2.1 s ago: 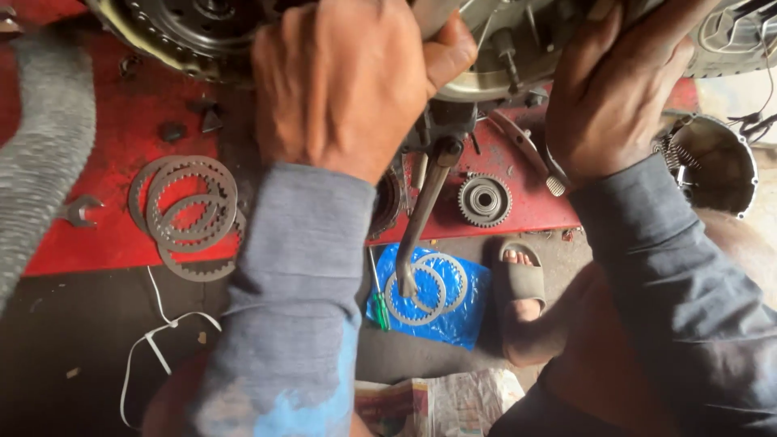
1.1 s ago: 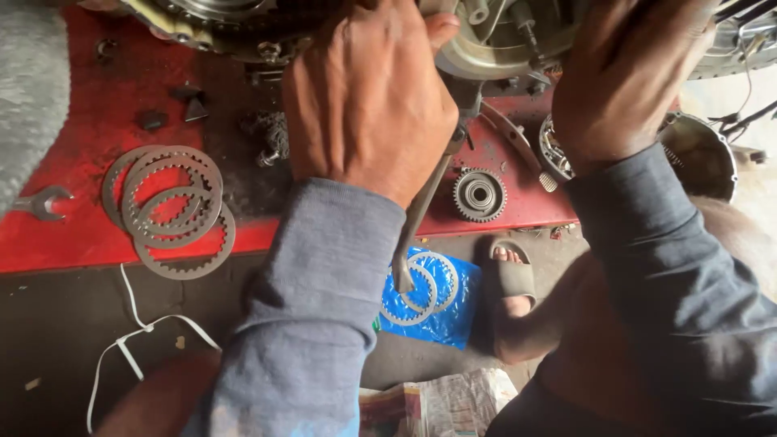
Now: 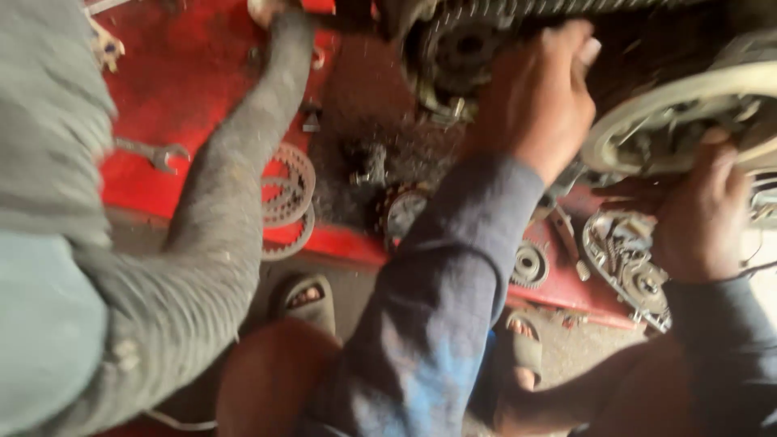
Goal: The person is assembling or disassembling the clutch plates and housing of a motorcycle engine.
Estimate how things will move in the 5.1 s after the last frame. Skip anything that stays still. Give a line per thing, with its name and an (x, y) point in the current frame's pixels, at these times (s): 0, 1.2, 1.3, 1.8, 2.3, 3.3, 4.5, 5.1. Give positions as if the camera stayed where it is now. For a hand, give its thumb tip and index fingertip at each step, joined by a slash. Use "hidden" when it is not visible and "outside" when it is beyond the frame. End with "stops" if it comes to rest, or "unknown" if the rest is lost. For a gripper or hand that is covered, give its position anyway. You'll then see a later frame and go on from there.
round metal clutch pack with pressure plate: (692, 107) (676, 109) (685, 111) (684, 102) (673, 112) (675, 107) (656, 113) (661, 102)
left hand: (586, 54)/(587, 33) (655, 114)/(612, 33) (651, 117)/(608, 34) (661, 99)/(588, 6) (642, 108)/(592, 26) (666, 108)/(607, 25) (621, 112)/(561, 22) (636, 113)/(571, 6)
right hand: (704, 136)/(693, 124) (691, 143)/(653, 163) (699, 141)/(657, 159) (707, 144)/(687, 153) (670, 161)/outside (707, 143)/(757, 96) (703, 143)/(743, 105) (663, 152)/(756, 103)

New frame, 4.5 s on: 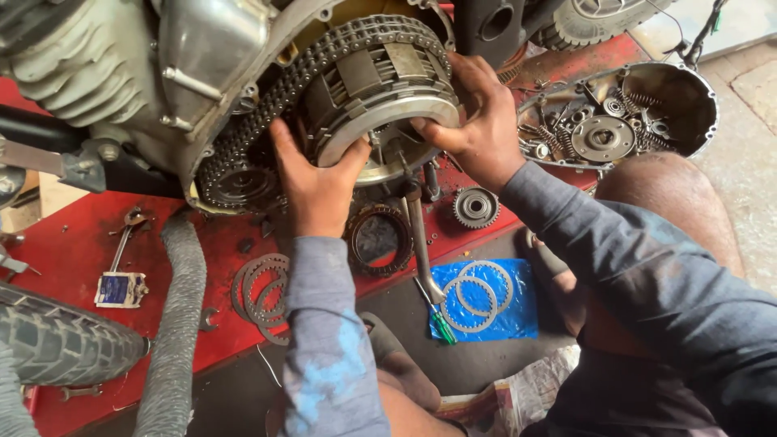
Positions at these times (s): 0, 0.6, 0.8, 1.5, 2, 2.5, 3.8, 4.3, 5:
round metal clutch pack with pressure plate: (384, 117) (382, 106) (384, 98) (375, 137) (391, 132) (400, 124) (387, 105) (384, 111) (400, 40)
left hand: (360, 140)/(281, 113) (374, 126)/(271, 105) (376, 123)/(270, 105) (353, 185)/(259, 144) (345, 188)/(296, 155) (354, 149)/(348, 140) (356, 137)/(282, 108) (364, 145)/(297, 106) (603, 74)/outside
right hand: (420, 121)/(436, 55) (411, 140)/(444, 43) (419, 140)/(451, 50) (434, 145)/(450, 71) (482, 98)/(455, 77) (490, 102)/(462, 85) (447, 95)/(457, 57) (428, 121)/(458, 51) (363, 115)/(356, 108)

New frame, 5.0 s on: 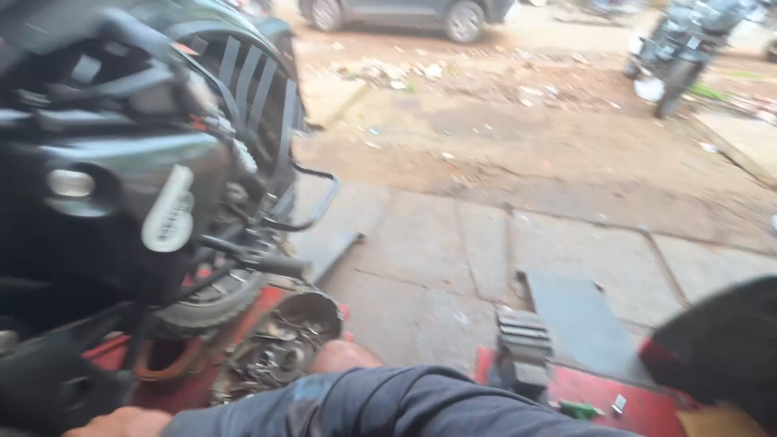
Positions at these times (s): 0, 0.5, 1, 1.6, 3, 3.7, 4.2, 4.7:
round metal clutch pack with pressure plate: (30, 431) outside (61, 409) (65, 423) (69, 415) (57, 418) (63, 422) (47, 426)
left hand: (222, 339)/(191, 301) outside outside outside outside/(86, 432) outside outside outside
right hand: outside outside (99, 431)/outside outside (126, 433)/outside (112, 431)/outside (124, 428)/outside (141, 416)/(136, 425)

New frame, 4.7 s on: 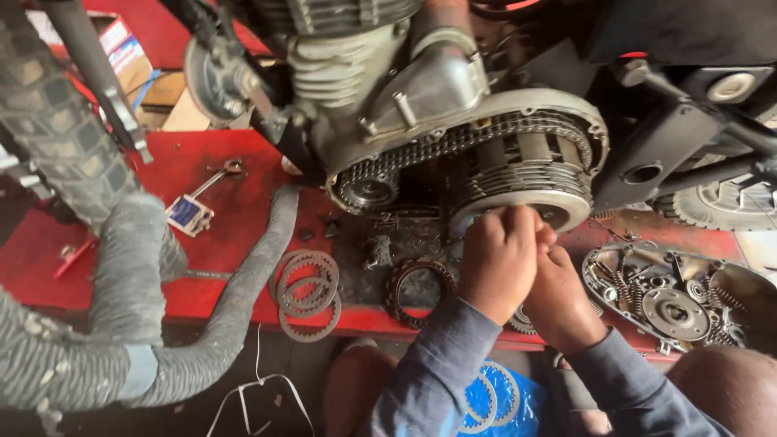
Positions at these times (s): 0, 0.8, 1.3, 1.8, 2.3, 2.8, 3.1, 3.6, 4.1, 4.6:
round metal clutch pack with pressure plate: (522, 198) (520, 200) (522, 195) (523, 190) (553, 213) (544, 224) (549, 228) (564, 220) (559, 219) (559, 184)
left hand: (528, 211)/(536, 234) (528, 209)/(546, 227) (532, 208)/(540, 216) (527, 209)/(528, 214) (544, 204)/(525, 238) (541, 203)/(526, 241) (540, 205)/(532, 234) (557, 204)/(539, 250) (544, 196)/(528, 221) (553, 195)/(554, 237)
right hand: (531, 246)/(520, 246) (522, 247)/(498, 252) (520, 240)/(508, 265) (524, 229)/(527, 254) (538, 231)/(530, 259) (554, 228)/(539, 242) (558, 227)/(545, 236) (569, 220)/(560, 232) (566, 216)/(558, 236) (561, 218)/(551, 248)

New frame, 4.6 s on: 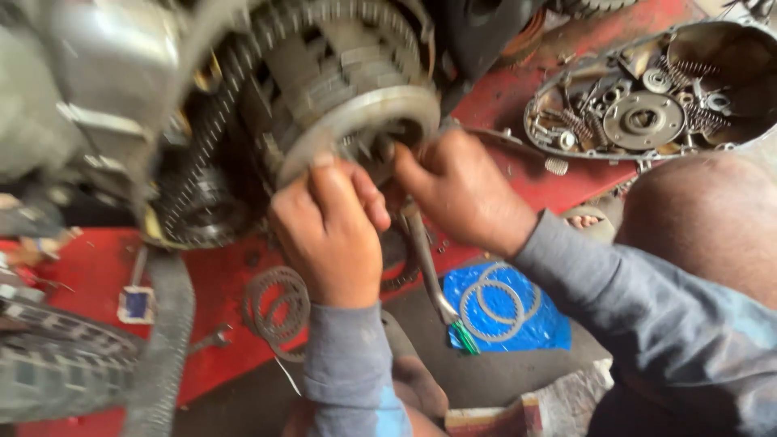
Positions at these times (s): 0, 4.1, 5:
round metal clutch pack with pressure plate: (352, 119) (349, 152) (340, 122)
left hand: (329, 155)/(375, 200) (291, 173)/(309, 170) (315, 140)/(344, 171)
right hand: (392, 155)/(410, 190) (418, 175)/(409, 184) (386, 140)/(407, 187)

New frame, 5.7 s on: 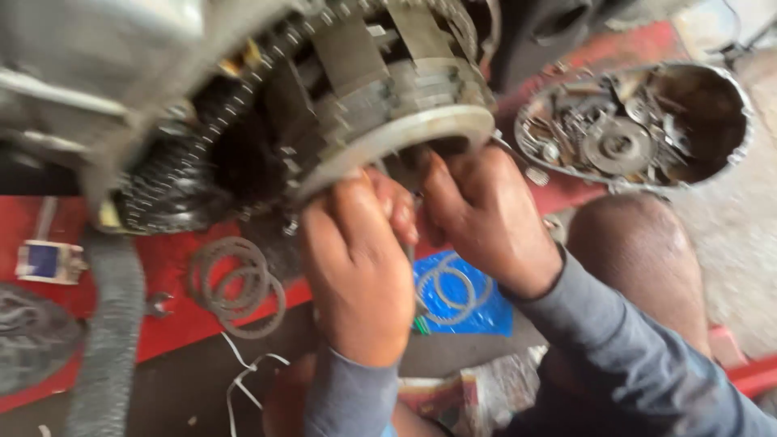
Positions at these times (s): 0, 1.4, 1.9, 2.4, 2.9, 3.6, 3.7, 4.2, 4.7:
round metal clutch pack with pressure plate: (388, 127) (401, 170) (403, 168) (438, 128) (403, 136) (338, 140) (335, 144) (327, 150) (328, 155)
left hand: (370, 179)/(394, 219) (404, 186)/(425, 208) (374, 179)/(326, 161) (382, 175)/(342, 224) (349, 179)/(315, 224) (320, 174)/(302, 216) (326, 176)/(307, 219) (316, 188)/(294, 224) (322, 186)/(300, 214)
right hand: (427, 163)/(434, 224) (446, 152)/(440, 202) (455, 154)/(447, 196) (466, 146)/(477, 214) (475, 145)/(520, 123) (404, 140)/outside (396, 143)/outside (395, 138)/outside (390, 141)/(335, 16)

